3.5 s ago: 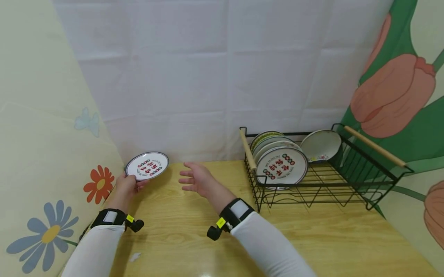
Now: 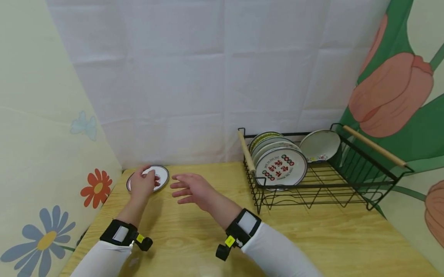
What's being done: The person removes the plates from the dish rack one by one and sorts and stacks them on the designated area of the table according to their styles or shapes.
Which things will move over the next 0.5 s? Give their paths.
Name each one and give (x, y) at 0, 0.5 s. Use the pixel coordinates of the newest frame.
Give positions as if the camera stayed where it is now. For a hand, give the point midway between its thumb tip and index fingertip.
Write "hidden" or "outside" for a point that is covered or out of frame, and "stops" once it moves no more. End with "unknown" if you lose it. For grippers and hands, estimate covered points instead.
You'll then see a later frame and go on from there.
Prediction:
left hand: (160, 167) (186, 165)
right hand: (183, 178) (191, 147)

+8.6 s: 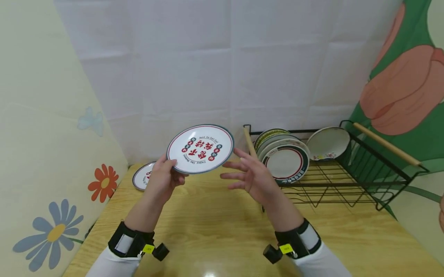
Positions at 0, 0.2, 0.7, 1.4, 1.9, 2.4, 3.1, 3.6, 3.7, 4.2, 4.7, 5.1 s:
white plate with red characters: (201, 149) (183, 144) (154, 152) (146, 170) (146, 174) (148, 173) (151, 173) stops
left hand: (186, 155) (172, 153) (146, 162) (139, 182) (138, 184) (140, 185) (141, 187) (138, 181) (138, 179) (168, 166) (195, 163) (212, 165)
right hand: (245, 152) (237, 155) (214, 164) (201, 182) (200, 185) stops

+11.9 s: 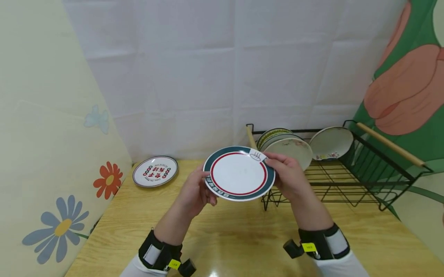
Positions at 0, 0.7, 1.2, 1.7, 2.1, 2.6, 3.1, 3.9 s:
plate with teal rim and red ring: (239, 174) (237, 172) (232, 162) (212, 145) (184, 141) (159, 151) (153, 166) (155, 169)
left hand: (223, 166) (222, 166) (218, 161) (202, 146) (177, 145) (154, 158) (147, 172) (149, 176)
right hand: (273, 155) (271, 152) (272, 152) (257, 155) (242, 163) (227, 171) (216, 180) (215, 186)

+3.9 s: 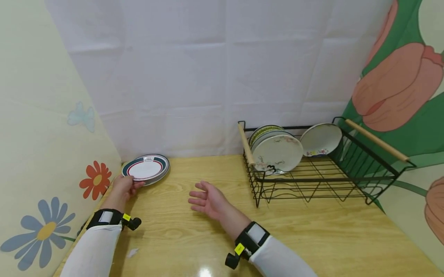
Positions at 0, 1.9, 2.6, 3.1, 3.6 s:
left hand: (139, 176) (138, 184) (167, 160) (207, 163) unknown
right hand: (207, 184) (207, 187) (208, 176) (222, 156) unknown

